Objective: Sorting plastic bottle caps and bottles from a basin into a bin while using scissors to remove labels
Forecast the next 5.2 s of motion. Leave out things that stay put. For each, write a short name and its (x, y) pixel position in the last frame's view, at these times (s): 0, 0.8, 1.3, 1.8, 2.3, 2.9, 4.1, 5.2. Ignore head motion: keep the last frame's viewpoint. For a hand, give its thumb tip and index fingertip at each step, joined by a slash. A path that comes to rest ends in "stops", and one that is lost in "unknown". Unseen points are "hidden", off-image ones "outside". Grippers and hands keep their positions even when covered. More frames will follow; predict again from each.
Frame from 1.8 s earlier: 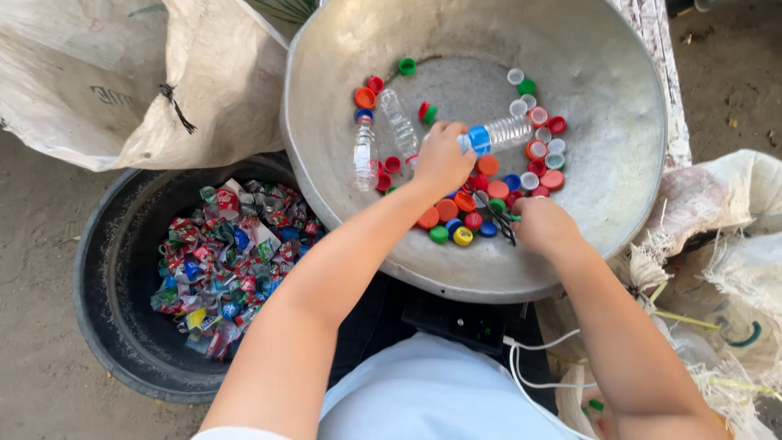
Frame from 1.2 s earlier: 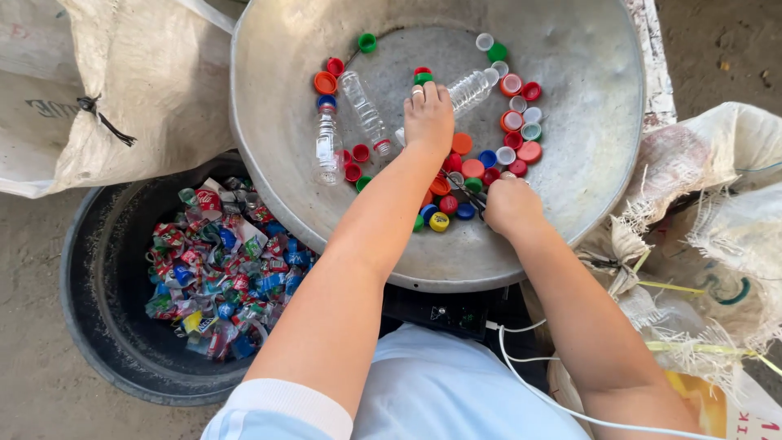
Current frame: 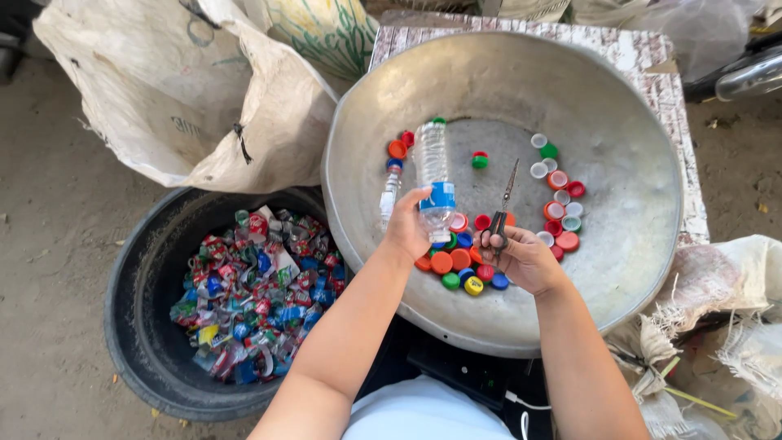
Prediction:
clear ribbed plastic water bottle: (434, 177) (439, 169) (445, 164) (443, 164) (436, 162) (420, 160) (428, 160) (428, 153)
black-handled scissors: (502, 211) (480, 240) (517, 215) (520, 210) (483, 233) (488, 231) (482, 241) (483, 235)
blue plastic bottle label: (436, 196) (441, 193) (442, 192) (441, 193) (436, 190) (426, 183) (435, 184) (440, 179)
white bottle cap: (440, 236) (443, 233) (442, 232) (440, 230) (439, 229) (437, 219) (445, 224) (456, 216)
left hand: (427, 188)/(434, 188) (462, 220)/(428, 170) (466, 220)/(426, 164) (463, 219)/(424, 167) (455, 213)/(417, 169) (445, 199)/(409, 170) (441, 198)/(425, 164) (458, 196)/(422, 171)
right hand: (493, 234)/(487, 237) (493, 279)/(465, 273) (534, 217)/(498, 232) (530, 213)/(496, 234) (492, 235)/(474, 261) (522, 248)/(483, 276) (512, 261)/(484, 285) (498, 264)/(486, 272)

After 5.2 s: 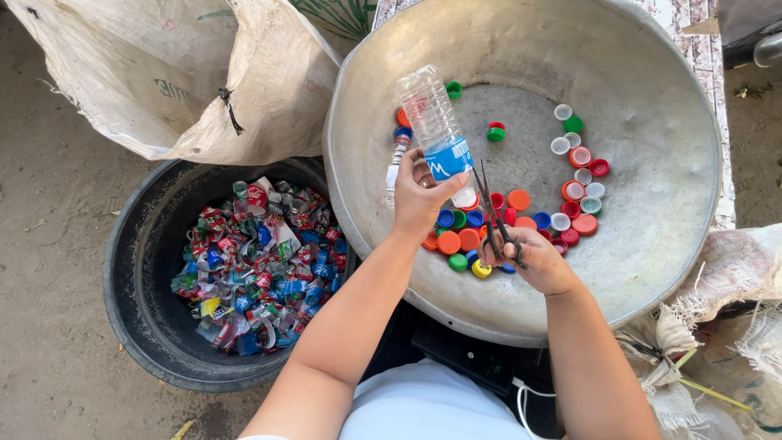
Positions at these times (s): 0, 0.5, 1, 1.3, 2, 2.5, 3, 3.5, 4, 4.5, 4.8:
clear ribbed plastic water bottle: (436, 131) (456, 134) (455, 133) (455, 132) (458, 131) (460, 136) (461, 137) (464, 141) (464, 143) (468, 142) (476, 142)
black-handled scissors: (492, 219) (486, 218) (485, 214) (485, 216) (495, 212) (487, 212) (487, 212) (486, 210) (489, 204) (532, 205) (537, 221)
blue plastic bottle label: (448, 159) (458, 157) (459, 156) (459, 158) (459, 158) (462, 160) (464, 161) (464, 165) (464, 169) (466, 167) (472, 168)
white bottle cap: (464, 198) (462, 204) (463, 204) (464, 204) (461, 202) (467, 207) stops
left hand: (467, 177)/(430, 150) (464, 174)/(450, 155) (464, 175)/(449, 156) (466, 176)/(450, 153) (466, 178)/(449, 148) (470, 180)/(452, 155) (470, 180)/(453, 157) (473, 185)/(456, 161) (474, 188)/(455, 163) (470, 185)/(463, 159) (472, 185)/(462, 158)
right hand: (507, 249)/(494, 257) (494, 257)/(485, 264) (489, 247)/(487, 259) (493, 247)/(489, 260) (515, 241)/(494, 257) (496, 243)/(488, 256) (494, 240)/(487, 255) (494, 237)/(484, 251) (495, 232)/(488, 248) (522, 230)/(530, 237) (532, 244)/(546, 249)

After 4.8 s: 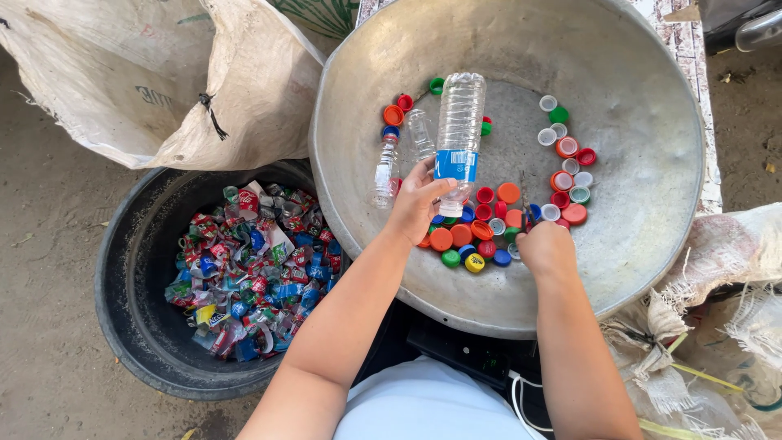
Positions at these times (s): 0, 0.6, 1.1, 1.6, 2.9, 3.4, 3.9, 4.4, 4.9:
clear ribbed plastic water bottle: (458, 139) (459, 142) (481, 152) (486, 169) (538, 175) (518, 177) (519, 180) (534, 181) (459, 193)
blue plastic bottle label: (456, 165) (456, 166) (473, 179) (479, 193) (474, 183) (467, 183) (451, 178) (435, 163) (411, 192)
white bottle cap: (451, 209) (448, 210) (461, 219) (468, 232) (485, 230) (488, 240) (492, 245) (503, 246) (474, 261)
left hand: (457, 182)/(446, 156) (455, 180)/(444, 158) (474, 196)/(463, 166) (482, 211)/(466, 181) (458, 177)/(468, 183) (443, 171)/(451, 174) (422, 165)/(429, 168) (405, 164)/(411, 162) (416, 205)/(409, 189)
right hand: (522, 238)/(536, 242) (520, 242)/(530, 246) (503, 201)/(506, 185) (486, 210)/(495, 188) (498, 202)/(524, 184) (501, 210)/(509, 189) (514, 212)/(509, 188) (530, 215)/(522, 188) (464, 230)/(469, 197)

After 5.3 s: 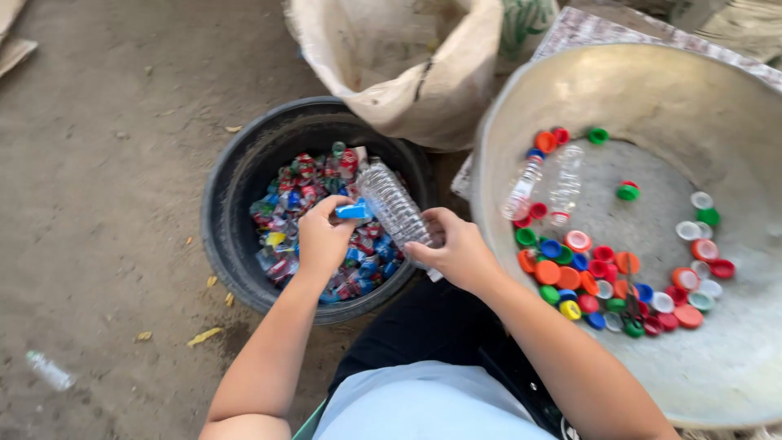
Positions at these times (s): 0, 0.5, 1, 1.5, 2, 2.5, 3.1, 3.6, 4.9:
clear ribbed plastic water bottle: (396, 213) (375, 231) (372, 231) (366, 210) (364, 223) (242, 308) (181, 319) (270, 212) (551, 206)
blue plastic bottle label: (353, 211) (324, 220) hidden hidden hidden hidden hidden hidden hidden
white bottle cap: (434, 273) (409, 263) (411, 254) (402, 206) hidden hidden (406, 252) (455, 243) (616, 241)
left hand: (356, 218)/(357, 205) (324, 231)/(319, 207) (347, 211)/(356, 221) (343, 196)/(348, 212) (347, 205)/(356, 227) (222, 291)/(221, 310) (197, 320)/(161, 319) (247, 210)/(249, 210) (547, 178)/(519, 192)
right hand: (402, 251)/(422, 220) (379, 246)/(398, 235) (382, 228)/(389, 230) (392, 211)/(404, 211) (375, 236)/(367, 226) (403, 247)/(388, 242) (418, 259)/(394, 243) (454, 258)/(450, 227) (602, 244)/(621, 235)

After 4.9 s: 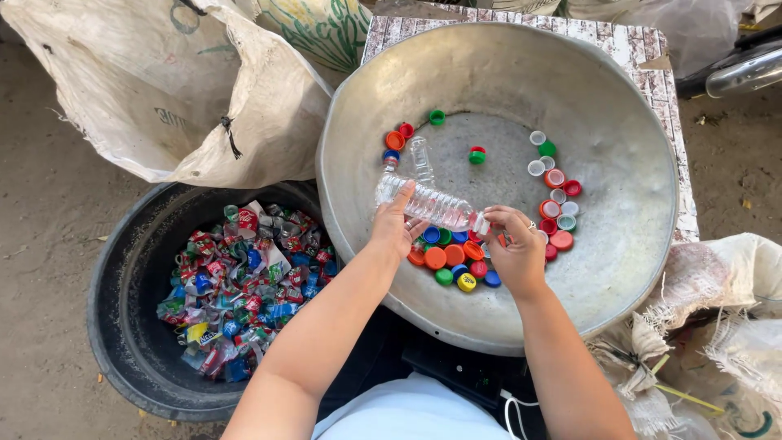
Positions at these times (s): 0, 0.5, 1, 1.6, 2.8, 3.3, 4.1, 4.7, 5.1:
clear ribbed plastic water bottle: (429, 204) (430, 202) (431, 204) (427, 203) (421, 176) (443, 153) stops
white bottle cap: (483, 224) (489, 223) (488, 228) (486, 225) (472, 246) (473, 247) (475, 231) stops
left hand: (412, 181)/(398, 201) (417, 182)/(399, 196) (423, 186)/(403, 193) (417, 186)/(400, 191) (398, 181)/(386, 168) (404, 192)/(392, 170) (461, 233)/(458, 235) (464, 245)/(492, 204) (462, 244)/(483, 203)
right hand: (474, 230)/(484, 218) (482, 228)/(489, 218) (494, 216)/(485, 246) (483, 226)/(487, 220) (467, 250)/(463, 230) (467, 254)/(460, 236) (474, 246)/(477, 246) (704, 359)/(701, 339) (660, 338)/(651, 328)

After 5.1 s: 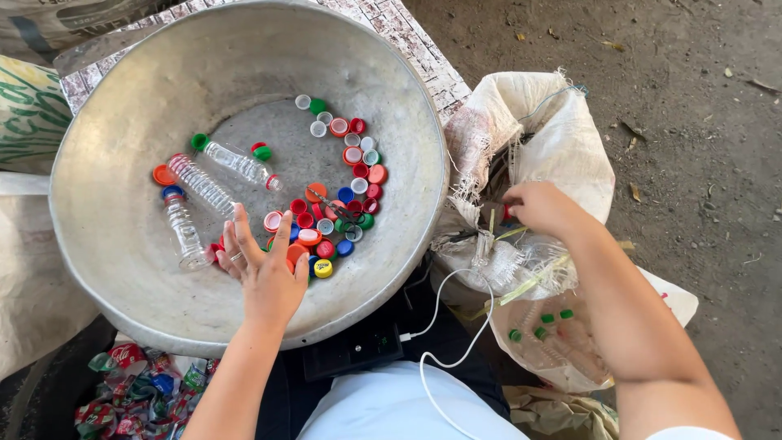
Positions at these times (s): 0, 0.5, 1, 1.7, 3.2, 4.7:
red-labeled bottle with red cap: (508, 214) (508, 212) (524, 197) (325, 233) (276, 246) (254, 218)
left hand: (304, 259)/(289, 215) (304, 262)/(291, 221) (305, 262)/(291, 226) (314, 255)/(291, 223) (302, 261)/(274, 225) (258, 228)/(260, 226)
right hand: (512, 211)/(504, 207) (508, 209)/(509, 209) (560, 190)/(547, 169) (336, 195)/(365, 195) (315, 228)/(323, 206) (291, 253)/(299, 232)

